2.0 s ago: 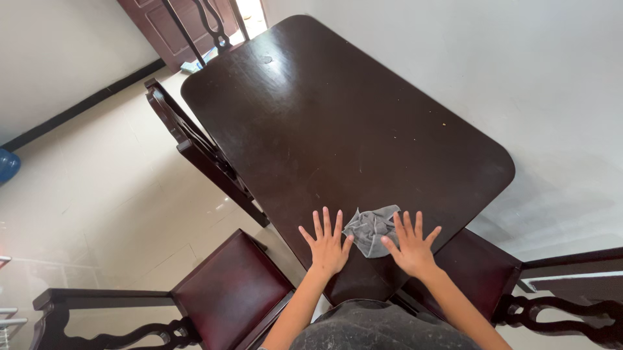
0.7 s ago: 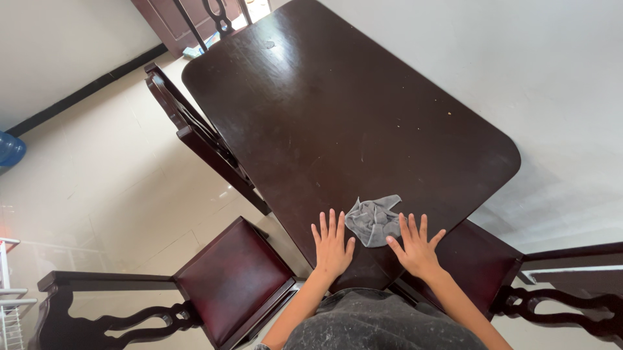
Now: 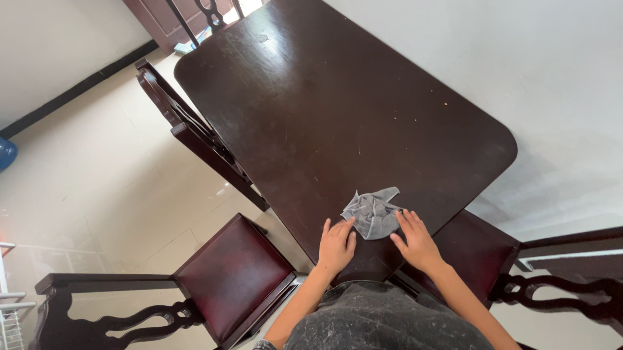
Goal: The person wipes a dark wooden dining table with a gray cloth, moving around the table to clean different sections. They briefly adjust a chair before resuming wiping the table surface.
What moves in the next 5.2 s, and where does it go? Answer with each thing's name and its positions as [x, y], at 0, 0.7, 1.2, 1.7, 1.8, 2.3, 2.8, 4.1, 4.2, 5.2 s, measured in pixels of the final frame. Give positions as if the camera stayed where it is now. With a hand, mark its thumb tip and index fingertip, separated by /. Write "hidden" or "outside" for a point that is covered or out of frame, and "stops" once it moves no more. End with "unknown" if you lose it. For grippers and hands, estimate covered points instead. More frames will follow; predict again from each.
dark wooden chair with red seat: [484, 261] [484, 261] [484, 261] [484, 261] [487, 275] [495, 275] [497, 281] outside [561, 349] [514, 299]
left hand: [353, 234]/[353, 218] [354, 231]/[353, 233] [382, 240]/[378, 211] [480, 297]/[468, 258] [503, 319]/[496, 284] outside outside outside outside [410, 349]/[412, 333]
right hand: [392, 237]/[399, 213] [407, 223]/[407, 216] [480, 245]/[480, 240] outside [620, 333]/outside outside outside outside outside outside

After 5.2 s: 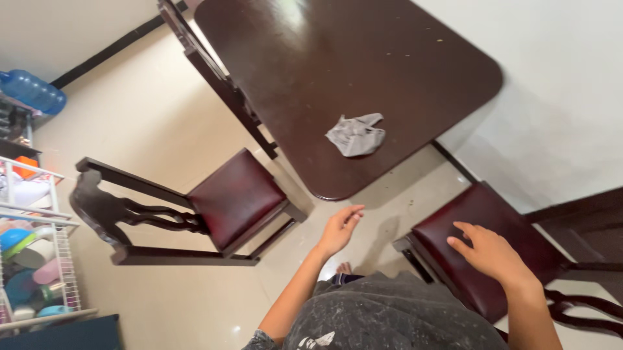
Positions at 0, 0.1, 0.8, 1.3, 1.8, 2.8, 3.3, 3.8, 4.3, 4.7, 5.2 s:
gray cloth: [355, 136] [355, 136] [353, 134] [356, 115] [341, 104] [329, 68] [339, 100] [344, 102] [344, 98] [327, 91] [314, 100]
left hand: [357, 218]/[362, 208] [334, 206]/[339, 197] [322, 154]/[323, 147] [353, 117]/[353, 112] [338, 77]/[337, 70] [278, 102]/[286, 90] [288, 136]/[290, 131] [292, 90]/[294, 84] [306, 96]/[298, 84] [310, 104]/[305, 92] [291, 119]/[285, 105]
right hand: [451, 241]/[458, 225] [424, 220]/[430, 207] [365, 142]/[372, 133] [365, 121]/[360, 107] [355, 113]/[346, 109] [384, 100]/[383, 94] [395, 116]/[398, 116] [396, 78]/[397, 80] [388, 105]/[406, 96] [345, 87]/[354, 81] [306, 111]/[304, 95]

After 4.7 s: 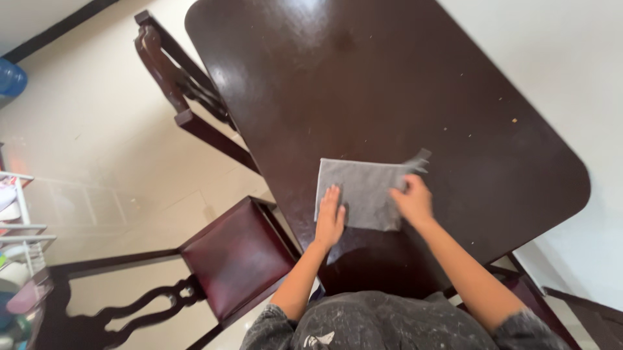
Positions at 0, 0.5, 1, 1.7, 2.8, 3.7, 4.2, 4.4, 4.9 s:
gray cloth: [366, 193] [345, 195] [341, 213] [434, 224] [351, 271] [334, 195] [396, 222] [463, 208] [408, 257]
left hand: [341, 208]/[335, 189] [314, 217]/[307, 196] [298, 237]/[285, 220] [308, 260]/[293, 241] [295, 248]/[286, 237] [293, 216]/[275, 212] [294, 216]/[275, 211] [294, 214]/[275, 210] [298, 218]/[275, 213]
right hand: [391, 192]/[401, 182] [333, 208]/[333, 184] [319, 231]/[326, 204] [420, 234]/[434, 210] [353, 286]/[338, 274] [327, 200]/[329, 185] [399, 241]/[396, 226] [446, 204]/[461, 196] [413, 281]/[407, 268]

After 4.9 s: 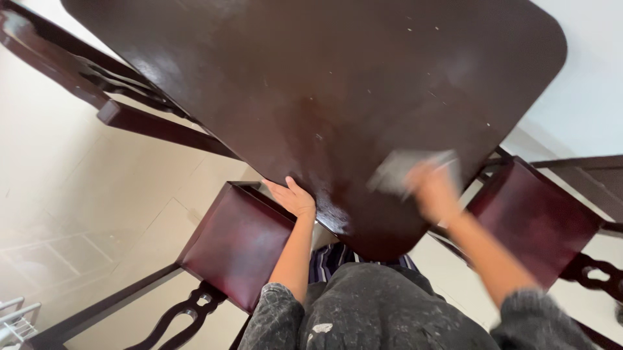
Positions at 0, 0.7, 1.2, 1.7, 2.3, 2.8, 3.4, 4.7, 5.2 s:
gray cloth: [414, 175] [427, 182] [377, 246] [456, 119] [502, 123] [432, 127] [457, 127] [520, 19] [440, 71]
left hand: [289, 178]/[263, 182] [291, 178]/[263, 183] [296, 172]/[265, 174] [296, 174]/[266, 175] [299, 173]/[268, 173] [329, 170]/[296, 157] [423, 119]/[407, 94] [419, 112]/[392, 95] [421, 111]/[396, 91]
right hand: [427, 196]/[416, 186] [442, 203]/[431, 196] [381, 251]/[365, 242] [428, 132]/[441, 112] [480, 116]/[504, 101] [440, 150]/[429, 132] [455, 144]/[442, 126] [517, 33]/[525, 13] [442, 64]/[438, 63]

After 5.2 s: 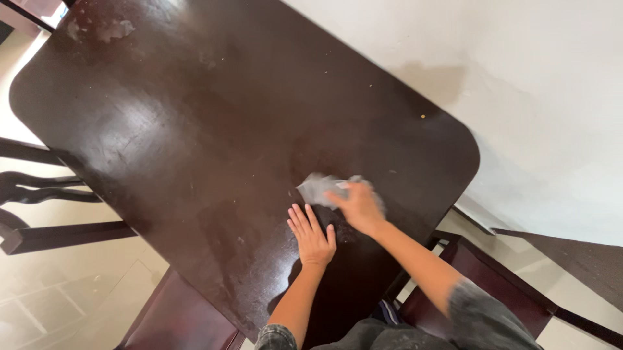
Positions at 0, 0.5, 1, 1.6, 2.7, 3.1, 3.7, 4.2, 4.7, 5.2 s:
gray cloth: [339, 193] [490, 188] [428, 187] [361, 173] [299, 349] [331, 281] [325, 293] [251, 314] [243, 314] [249, 324]
left hand: [331, 224]/[306, 204] [332, 225]/[308, 205] [332, 227]/[311, 205] [324, 229]/[301, 207] outside/[213, 346] outside outside/[265, 338] outside/[267, 337] outside/[268, 337] outside/[272, 337]
right hand: [340, 188]/[339, 184] [500, 178]/[515, 172] [439, 177]/[440, 167] [362, 192]/[355, 174] outside [333, 300]/[328, 284] [319, 307]/[324, 289] [260, 335]/[252, 329] [254, 333]/[253, 331] [261, 342]/[255, 338]

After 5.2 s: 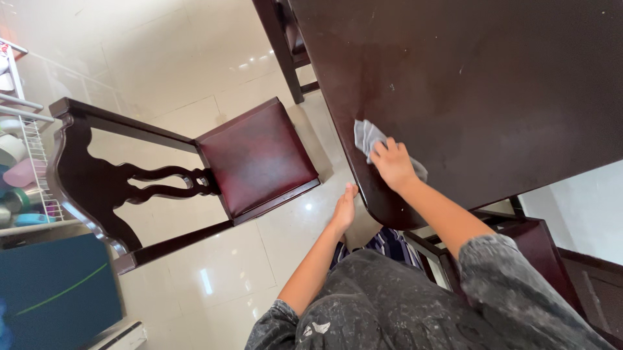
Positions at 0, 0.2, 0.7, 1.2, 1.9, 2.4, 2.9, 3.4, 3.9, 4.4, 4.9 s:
gray cloth: [382, 148] [384, 163] [384, 156] [417, 222] [377, 164] [376, 151] [344, 79] [428, 73] [419, 132] [381, 143] [423, 100]
left hand: [348, 185]/[357, 189] [350, 184]/[358, 188] [352, 184]/[357, 189] [348, 190]/[355, 185] [332, 157]/[339, 150] [322, 143]/[337, 131] [321, 143]/[338, 130] [341, 141]/[334, 130] [350, 140]/[330, 128] [351, 138]/[332, 129] [354, 136]/[333, 129]
right hand: [383, 168]/[379, 163] [381, 173]/[378, 169] [384, 168]/[381, 164] [444, 235]/[427, 230] [387, 179]/[373, 165] [375, 155]/[378, 147] [341, 90]/[329, 75] [420, 88]/[416, 73] [427, 146]/[416, 136] [381, 146]/[375, 137] [405, 110]/[418, 108]

